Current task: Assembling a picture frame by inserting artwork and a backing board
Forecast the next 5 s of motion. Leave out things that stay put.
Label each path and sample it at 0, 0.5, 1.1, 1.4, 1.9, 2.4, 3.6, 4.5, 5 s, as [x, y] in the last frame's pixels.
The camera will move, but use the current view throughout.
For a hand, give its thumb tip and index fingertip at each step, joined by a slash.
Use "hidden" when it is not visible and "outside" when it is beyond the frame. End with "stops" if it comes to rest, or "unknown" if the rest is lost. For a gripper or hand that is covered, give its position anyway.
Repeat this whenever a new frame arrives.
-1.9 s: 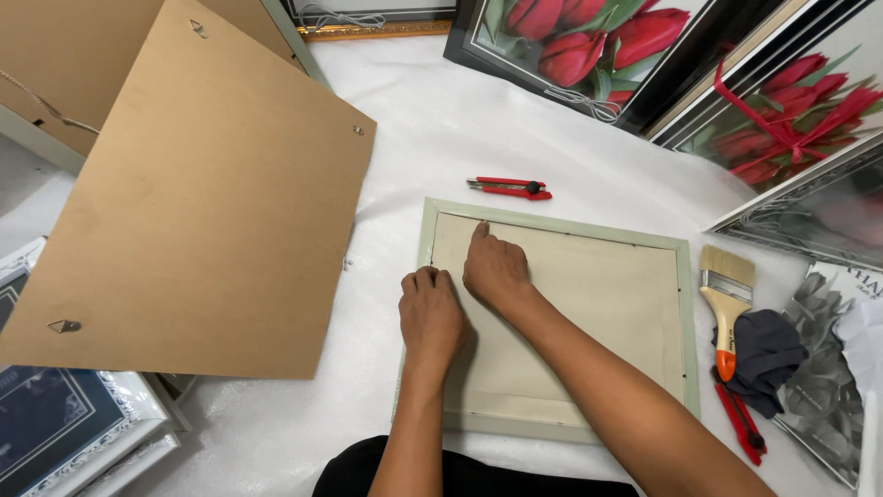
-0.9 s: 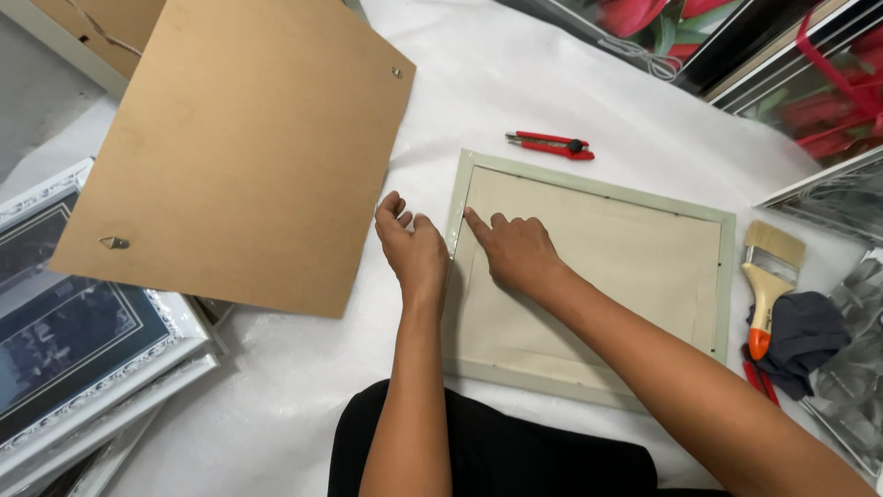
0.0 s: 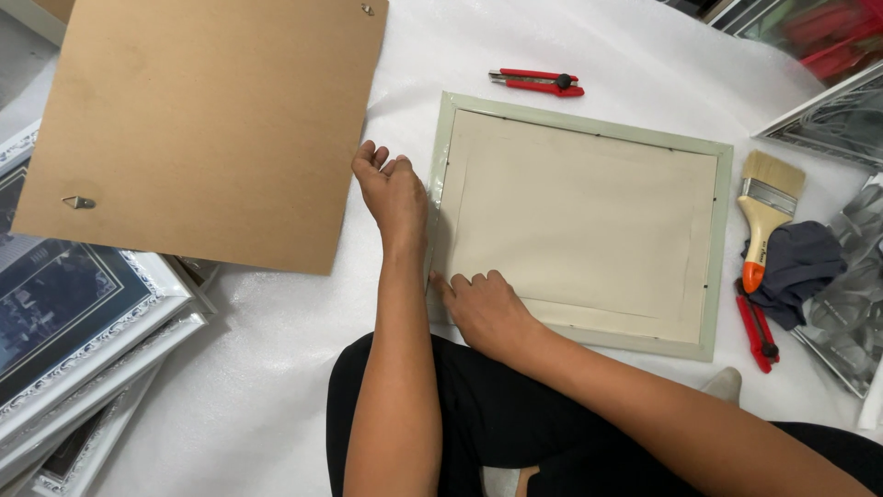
left hand: [404, 164]/[369, 147] [512, 223]/[473, 165] [519, 259]/[490, 179] [518, 263]/[486, 177] [497, 224]/[435, 155] [499, 226]/[431, 157] [493, 234]/[434, 158] stops
right hand: [464, 304]/[451, 288] [515, 347]/[510, 301] [568, 373]/[580, 317] [575, 347]/[570, 304] [684, 307]/[690, 289] [674, 342]/[695, 343] [639, 279]/[671, 246] [675, 189]/[701, 182] [672, 182]/[697, 172]

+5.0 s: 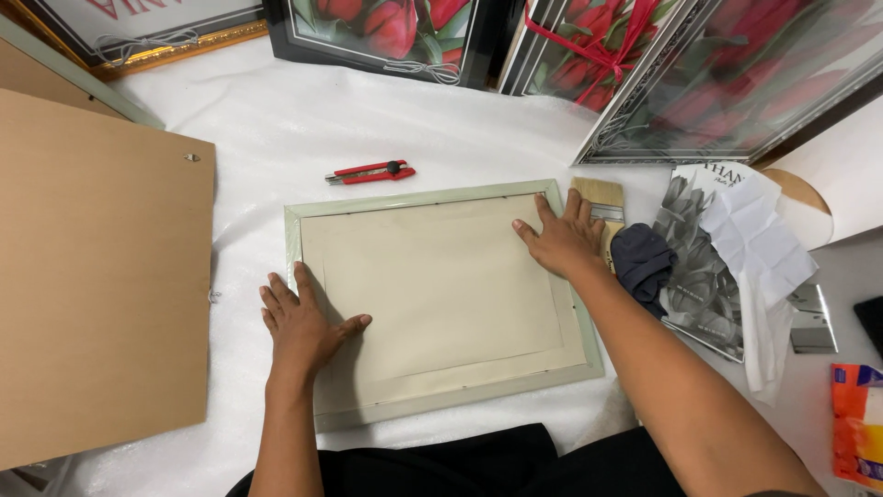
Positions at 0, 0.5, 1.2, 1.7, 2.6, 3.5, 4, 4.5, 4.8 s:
left hand: [370, 316]/[295, 263] [371, 315]/[295, 262] [371, 316]/[295, 261] [371, 316]/[294, 262] [522, 238]/[526, 219] [539, 230]/[535, 205] [545, 240]/[537, 197] [546, 240]/[538, 199] [548, 243]/[529, 198]
right hand: [517, 216]/[541, 198] [522, 216]/[546, 195] [537, 227]/[545, 201] [542, 242]/[547, 202] [549, 289]/[548, 282] [544, 301]/[542, 299] [551, 296]/[545, 298] [551, 294]/[545, 294] [555, 296]/[549, 302]

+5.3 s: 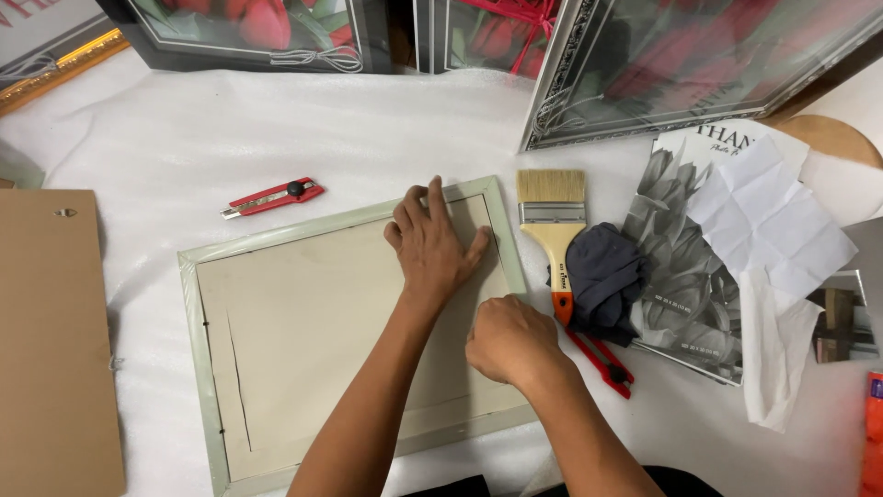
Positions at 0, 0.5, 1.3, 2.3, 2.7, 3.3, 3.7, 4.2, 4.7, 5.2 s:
red utility knife: [602, 362] [602, 362] [602, 362] [602, 362] [606, 356] [602, 281] [553, 219] [533, 224] [527, 224] [533, 234]
left hand: [488, 233]/[440, 182] [488, 209]/[451, 186] [481, 214]/[466, 196] [470, 221]/[462, 207] [479, 285]/[474, 253] [481, 296]/[478, 269] [476, 260]/[471, 244] [478, 234]/[465, 208] [476, 225]/[459, 201] [494, 186]/[452, 210]
right hand: [488, 327]/[498, 352] [490, 337]/[497, 358] [488, 330]/[495, 349] [490, 333]/[496, 346] [609, 341]/[626, 342] [588, 351]/[581, 261] [533, 221]/[543, 249] [516, 223]/[536, 248] [515, 225]/[529, 250] [522, 236]/[528, 257]

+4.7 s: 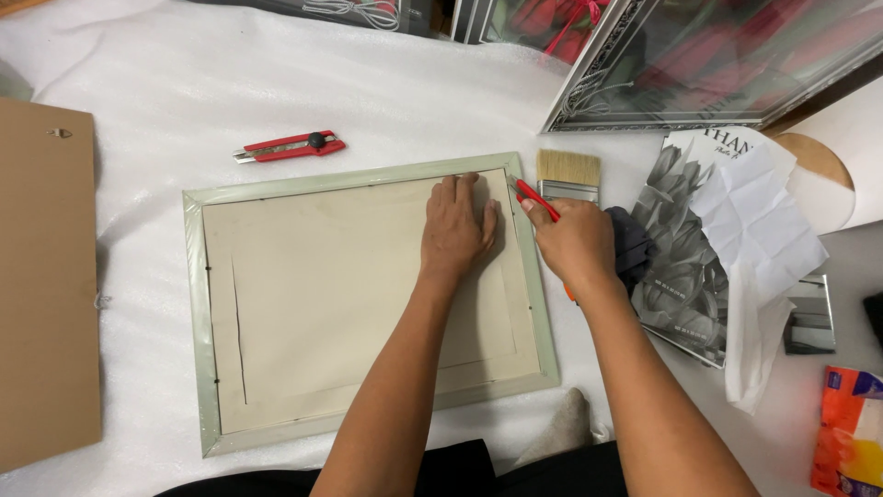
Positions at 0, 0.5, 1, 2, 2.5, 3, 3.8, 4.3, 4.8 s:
red utility knife: [542, 206] [553, 214] [555, 206] [547, 178] [524, 171] stops
left hand: [493, 203]/[477, 178] [514, 166]/[467, 189] [494, 177]/[457, 195] [487, 176]/[472, 193] stops
right hand: [534, 204]/[542, 230] [543, 213]/[545, 234] [547, 212]/[542, 227] [525, 191]/[557, 174] [496, 182]/[526, 168] [506, 191]/[525, 171] [508, 190]/[528, 172] [500, 187]/[525, 170] [503, 185]/[525, 170]

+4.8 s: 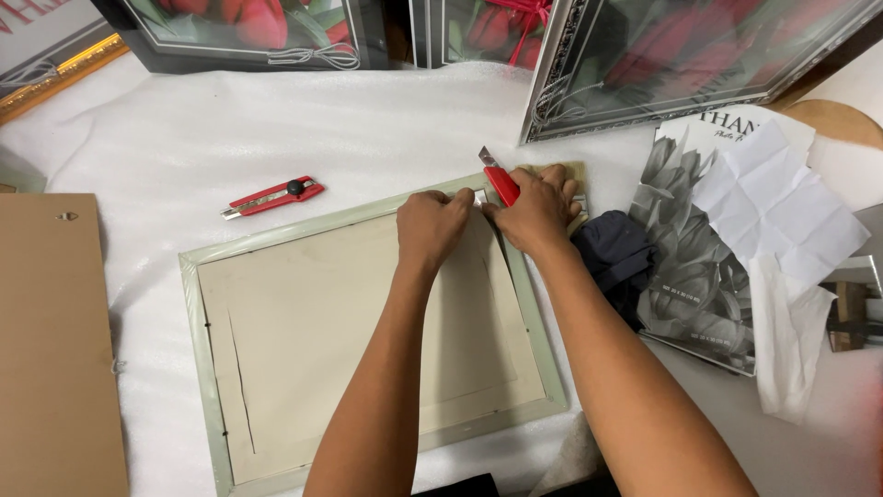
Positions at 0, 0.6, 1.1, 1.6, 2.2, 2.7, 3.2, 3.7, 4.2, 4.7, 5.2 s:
brown backing board: [50, 351] [50, 351] [50, 351] [50, 351] [50, 351] [50, 351] [50, 351] [50, 351] [50, 351] outside outside
red utility knife: [505, 188] [502, 189] [514, 183] [638, 256] [603, 232] [590, 231] [606, 245] [572, 255] [543, 265] [546, 283] [565, 305]
left hand: [463, 201]/[457, 217] [464, 202]/[457, 219] [470, 198]/[458, 214] [462, 233]/[472, 194] [461, 239]/[468, 201] [467, 242]/[469, 206] [514, 394]/[473, 307] [364, 374]/[276, 364] [299, 358]/[218, 358] outside/[6, 495] outside
right hand: [485, 203]/[508, 184] [485, 203]/[505, 187] [505, 200]/[515, 184] [639, 212]/[602, 206] [605, 196]/[575, 199] [592, 199]/[566, 198] [615, 201]/[588, 197] [580, 207]/[563, 209] [539, 242]/[542, 242] [546, 274]/[565, 275] [554, 285]/[586, 272]

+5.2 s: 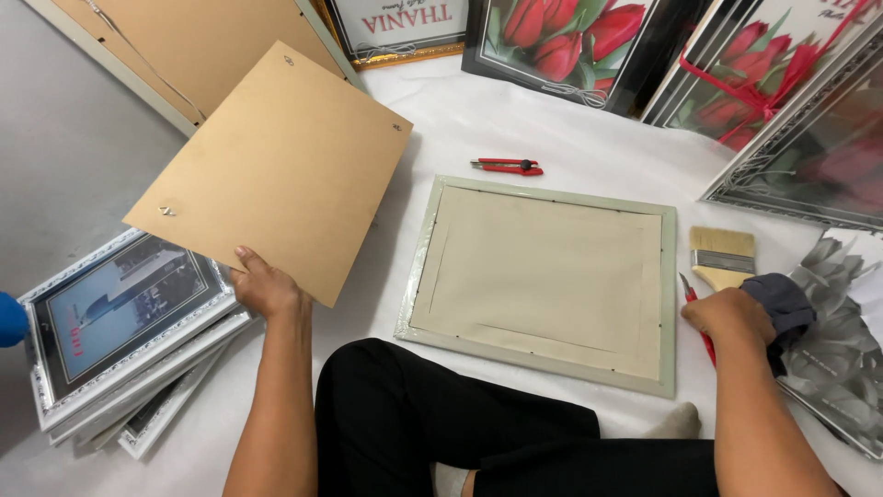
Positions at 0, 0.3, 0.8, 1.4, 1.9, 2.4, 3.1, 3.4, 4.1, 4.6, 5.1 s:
brown backing board: [279, 177] [318, 129] [544, 244] [562, 261] [550, 270] [541, 277] [544, 277] [532, 272] stops
left hand: [234, 252]/[251, 255] [228, 220]/[242, 215] [410, 227]/[408, 232] [438, 244]/[436, 237] [442, 254]/[436, 250] [440, 256]/[432, 256] [449, 262]/[447, 262] [478, 258]/[463, 232] [482, 252]/[473, 234] [480, 263]/[471, 234] [483, 264]/[472, 236]
right hand: [693, 312]/[723, 317] [702, 263]/[712, 266] [705, 256]/[696, 241] [668, 294]/[689, 279] [653, 313]/[681, 295] [642, 312]/[666, 295] [630, 309]/[661, 283] [589, 286]/[618, 258] [509, 221]/[514, 205] [511, 234]/[533, 214] [622, 224]/[623, 215]

